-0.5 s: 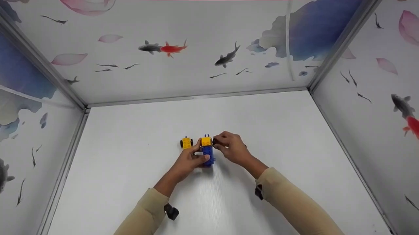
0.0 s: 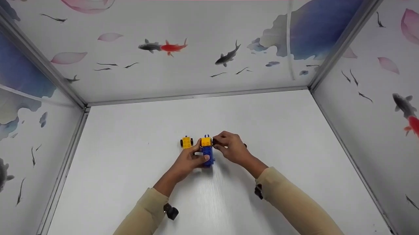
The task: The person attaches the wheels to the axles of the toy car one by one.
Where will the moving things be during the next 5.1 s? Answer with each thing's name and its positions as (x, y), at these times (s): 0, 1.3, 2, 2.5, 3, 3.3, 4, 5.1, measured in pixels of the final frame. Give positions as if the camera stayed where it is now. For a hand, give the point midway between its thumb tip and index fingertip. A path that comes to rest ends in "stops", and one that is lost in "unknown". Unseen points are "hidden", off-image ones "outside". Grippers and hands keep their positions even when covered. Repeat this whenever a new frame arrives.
black toy wheel: (245, 145) hidden (242, 149) (242, 147) (236, 146) (230, 148) (220, 153) (219, 152)
left hand: (209, 147) (211, 145) (215, 145) (216, 149) (217, 149) (217, 148) (216, 146) (215, 146)
right hand: (216, 143) (226, 143) (241, 150) (242, 148) (237, 148) (231, 151) (221, 155) (220, 154)

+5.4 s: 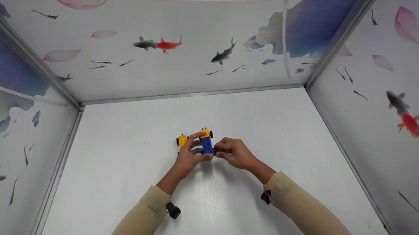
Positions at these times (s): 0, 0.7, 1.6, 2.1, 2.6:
black toy wheel: (211, 134) (212, 135) (214, 142) (215, 143) (218, 138)
right hand: (216, 153) (217, 153) (214, 148) (213, 148) (217, 144)

